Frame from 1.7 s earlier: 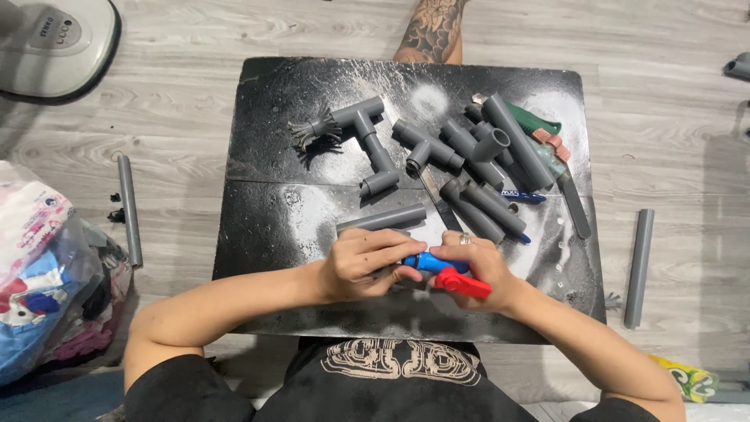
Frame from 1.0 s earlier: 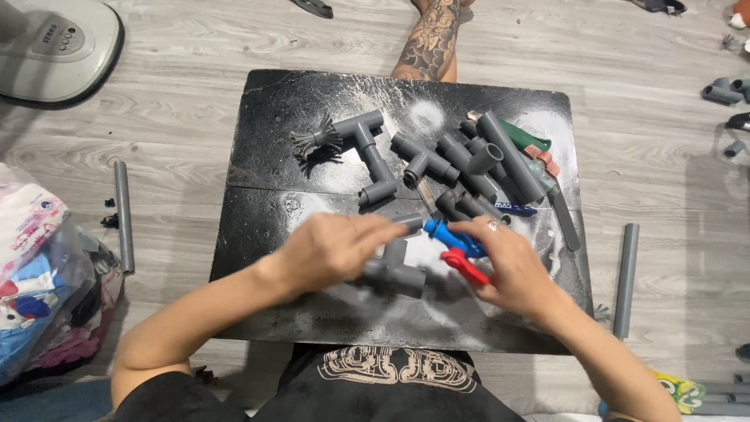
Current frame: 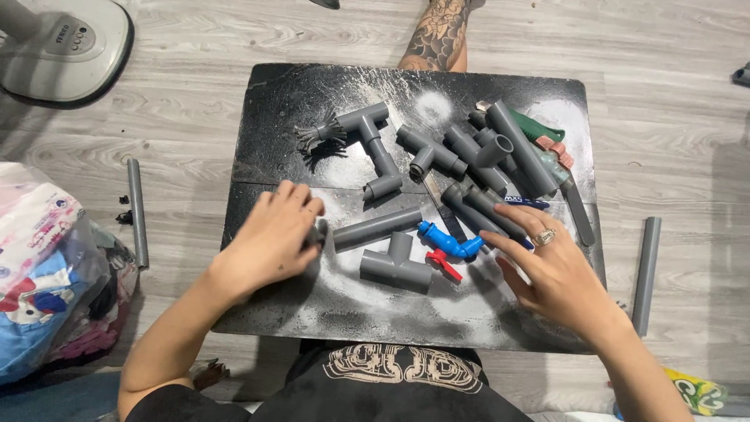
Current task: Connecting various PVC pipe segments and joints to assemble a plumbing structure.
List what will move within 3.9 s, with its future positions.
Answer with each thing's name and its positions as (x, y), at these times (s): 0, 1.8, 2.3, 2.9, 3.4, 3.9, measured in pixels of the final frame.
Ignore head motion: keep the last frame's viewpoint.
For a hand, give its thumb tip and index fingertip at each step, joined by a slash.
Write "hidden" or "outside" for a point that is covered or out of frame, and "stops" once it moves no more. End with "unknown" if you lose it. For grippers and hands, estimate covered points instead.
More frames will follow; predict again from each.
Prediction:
small gray PVC elbow fitting: (316, 232) (332, 199) (332, 199) (332, 199) (343, 191) (353, 193)
left hand: (311, 243)/(315, 214) (300, 233)/(304, 234) (147, 339)/(149, 356) (346, 189)/(327, 154) (348, 187)/(356, 158) (376, 197)/(383, 175)
right hand: (501, 257)/(482, 235) (718, 346)/outside unknown

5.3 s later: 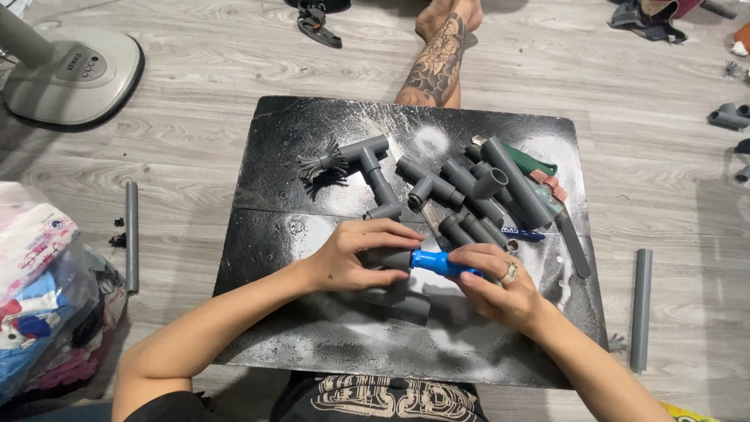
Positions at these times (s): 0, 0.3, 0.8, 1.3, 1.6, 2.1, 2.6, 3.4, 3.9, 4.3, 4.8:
blue plastic faucet with red handle: (443, 264) (438, 263) (433, 267) (431, 269) (431, 269) (430, 270) (430, 268) (425, 264) (425, 265) (423, 267) (430, 267)
right hand: (455, 275)/(458, 271) (457, 273)/(453, 263) (444, 273)/(444, 262) (441, 274)/(441, 261) (442, 275)/(440, 261) (441, 277)/(441, 262) (442, 278)/(441, 260) (447, 274)/(437, 274) (441, 276)/(435, 268) (442, 277)/(436, 269) (441, 273)/(451, 240)

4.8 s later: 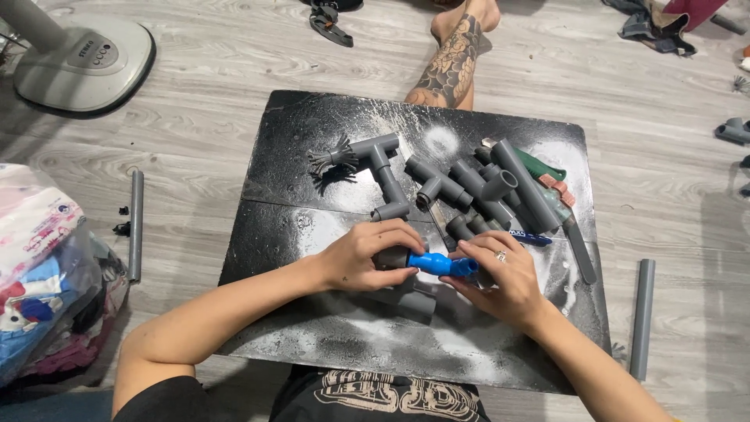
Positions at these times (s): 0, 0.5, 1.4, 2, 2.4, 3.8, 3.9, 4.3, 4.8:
right hand: (448, 271)/(460, 239) (448, 271)/(459, 238) (447, 271)/(446, 248) (447, 273)/(446, 251) (448, 272)/(451, 246) (451, 265)/(453, 259) (453, 264)/(454, 257) stops

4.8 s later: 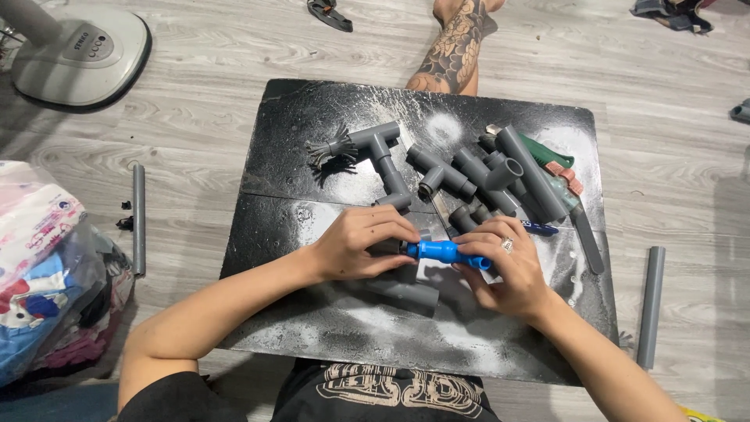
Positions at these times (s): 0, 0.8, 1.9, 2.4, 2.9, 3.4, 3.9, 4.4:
right hand: (454, 260)/(458, 245) (453, 261)/(456, 246) (454, 266)/(457, 250) (457, 259)/(461, 246) (455, 257)/(456, 252) (453, 266)/(448, 255) (450, 274)/(442, 260) (450, 271)/(446, 256)

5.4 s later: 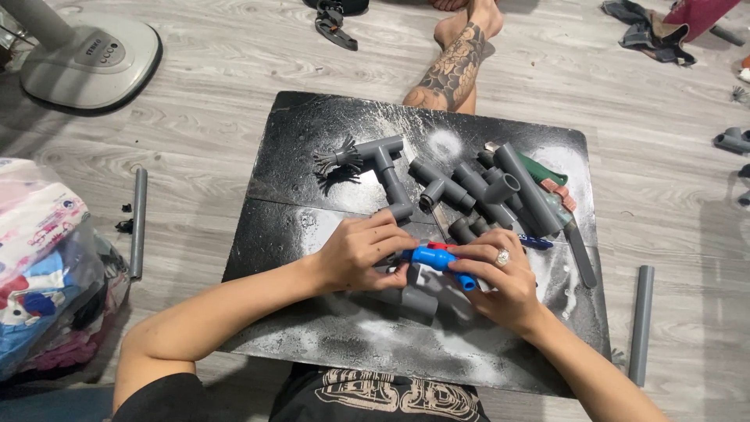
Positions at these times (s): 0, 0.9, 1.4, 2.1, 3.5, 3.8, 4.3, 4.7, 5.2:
blue plastic faucet with red handle: (439, 259) (436, 263) (439, 264) (439, 266) (440, 262) (443, 260) (446, 258) (456, 249) (450, 247)
small gray PVC elbow fitting: (391, 259) (390, 267) (391, 268) (391, 270) (393, 263) (395, 261) (389, 255) (397, 247) (392, 227)
left hand: (407, 258)/(413, 245) (403, 260)/(411, 250) (406, 261)/(412, 249) (404, 263)/(409, 251) (403, 259)/(415, 248) (406, 256)/(418, 245) (412, 260)/(423, 241) (404, 253)/(399, 224) (410, 231)/(406, 211)
right hand: (450, 272)/(449, 263) (443, 275)/(446, 267) (445, 273)/(447, 263) (446, 275)/(447, 262) (445, 274)/(447, 259) (448, 269)/(451, 256) (452, 266)/(455, 252) (461, 259)/(467, 244) (459, 258)/(466, 237)

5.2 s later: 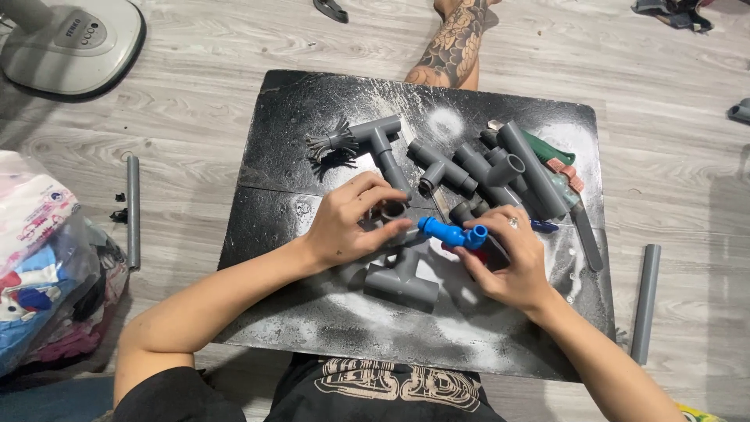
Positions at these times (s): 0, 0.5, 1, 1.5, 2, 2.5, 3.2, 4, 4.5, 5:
blue plastic faucet with red handle: (451, 234) (464, 229) (454, 234) (446, 240) (447, 251) (440, 245) (443, 237) (443, 240) (445, 253) (443, 242)
small gray PVC elbow fitting: (390, 215) (387, 215) (392, 224) (388, 231) (389, 241) (382, 236) (384, 230) (386, 238) (393, 246) (391, 240)
left hand: (409, 218)/(404, 197) (403, 230)/(405, 199) (411, 237)/(418, 214) (410, 253)/(414, 224) (416, 253)/(421, 233) (412, 249)/(414, 226) (413, 243)/(413, 224) (414, 249)/(417, 226) (416, 258)/(421, 232) (416, 247)/(419, 222)
right hand: (460, 245)/(468, 224) (469, 240)/(482, 229) (468, 256)/(461, 244) (475, 265)/(452, 259) (455, 259)/(461, 242) (469, 252)/(462, 241) (466, 269)/(481, 240) (477, 237)/(469, 216) (464, 260)/(479, 219) (464, 270)/(475, 210)

